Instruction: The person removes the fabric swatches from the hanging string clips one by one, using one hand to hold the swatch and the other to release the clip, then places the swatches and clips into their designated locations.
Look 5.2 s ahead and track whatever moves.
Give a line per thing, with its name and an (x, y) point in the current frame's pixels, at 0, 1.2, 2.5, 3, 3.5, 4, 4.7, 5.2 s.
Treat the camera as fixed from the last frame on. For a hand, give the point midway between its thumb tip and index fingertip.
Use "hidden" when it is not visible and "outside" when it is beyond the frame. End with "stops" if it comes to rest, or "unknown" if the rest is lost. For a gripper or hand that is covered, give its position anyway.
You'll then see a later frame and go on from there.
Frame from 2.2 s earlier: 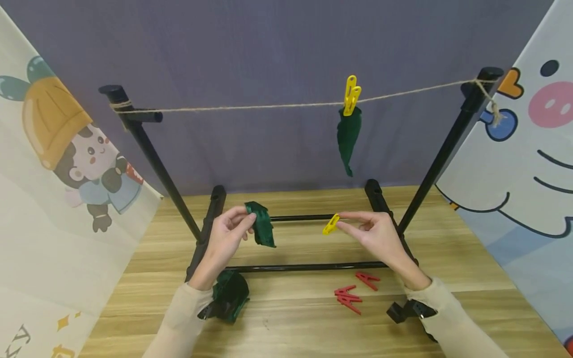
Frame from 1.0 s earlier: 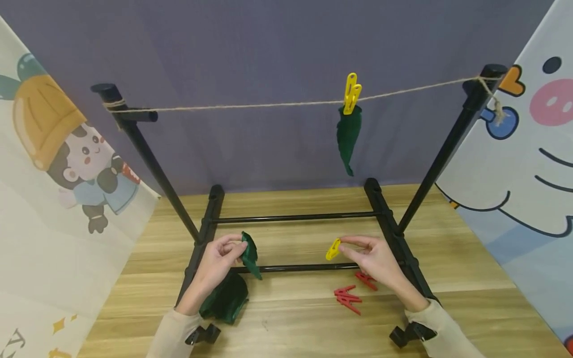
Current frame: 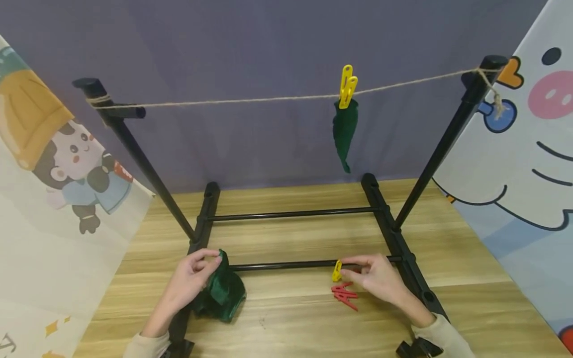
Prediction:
dark green fabric swatch: (223, 277) (230, 295) (226, 299) stops
yellow plastic clothespin: (338, 271) (338, 277) (336, 283) stops
left hand: (222, 260) (235, 279) (237, 258) (240, 248) (246, 241) (253, 230) (271, 211) (285, 199)
right hand: (344, 271) (348, 278) (356, 247) (358, 233) (361, 218) (369, 195) (370, 159) (373, 132)

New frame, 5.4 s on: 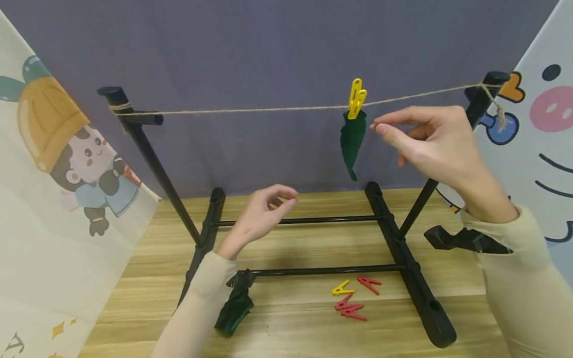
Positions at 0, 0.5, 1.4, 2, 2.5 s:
left hand: (299, 200) (311, 189) (331, 149) (349, 144) (347, 144)
right hand: (381, 128) (385, 100) (369, 78) (363, 80) (365, 85)

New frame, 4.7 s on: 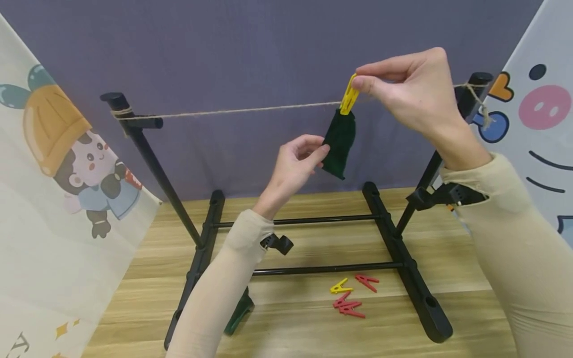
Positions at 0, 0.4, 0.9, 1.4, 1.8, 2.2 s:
dark green fabric swatch: (338, 145) (336, 158) (328, 160) (318, 163) (310, 167) (301, 172)
yellow plastic clothespin: (350, 94) (353, 87) (361, 74) (366, 71) (369, 76) (372, 91)
left hand: (331, 145) (331, 145) (324, 148) (313, 151) (305, 156) (296, 161)
right hand: (361, 78) (368, 66) (376, 50) (383, 46) (388, 55) (393, 72)

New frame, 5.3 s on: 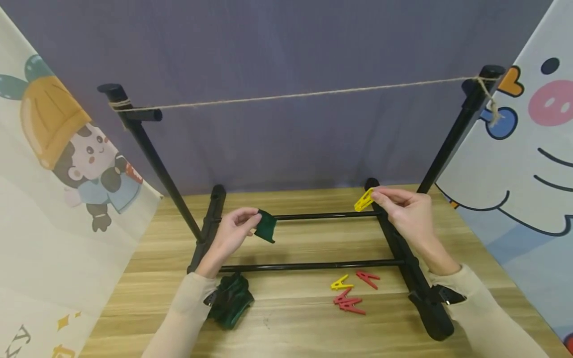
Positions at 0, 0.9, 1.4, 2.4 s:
dark green fabric swatch: (265, 226) (257, 245) (249, 259) (237, 283)
yellow plastic clothespin: (364, 200) (362, 227) (361, 243) (358, 282)
left hand: (261, 215) (252, 236) (246, 248) (242, 272)
right hand: (378, 193) (374, 223) (373, 238) (362, 274)

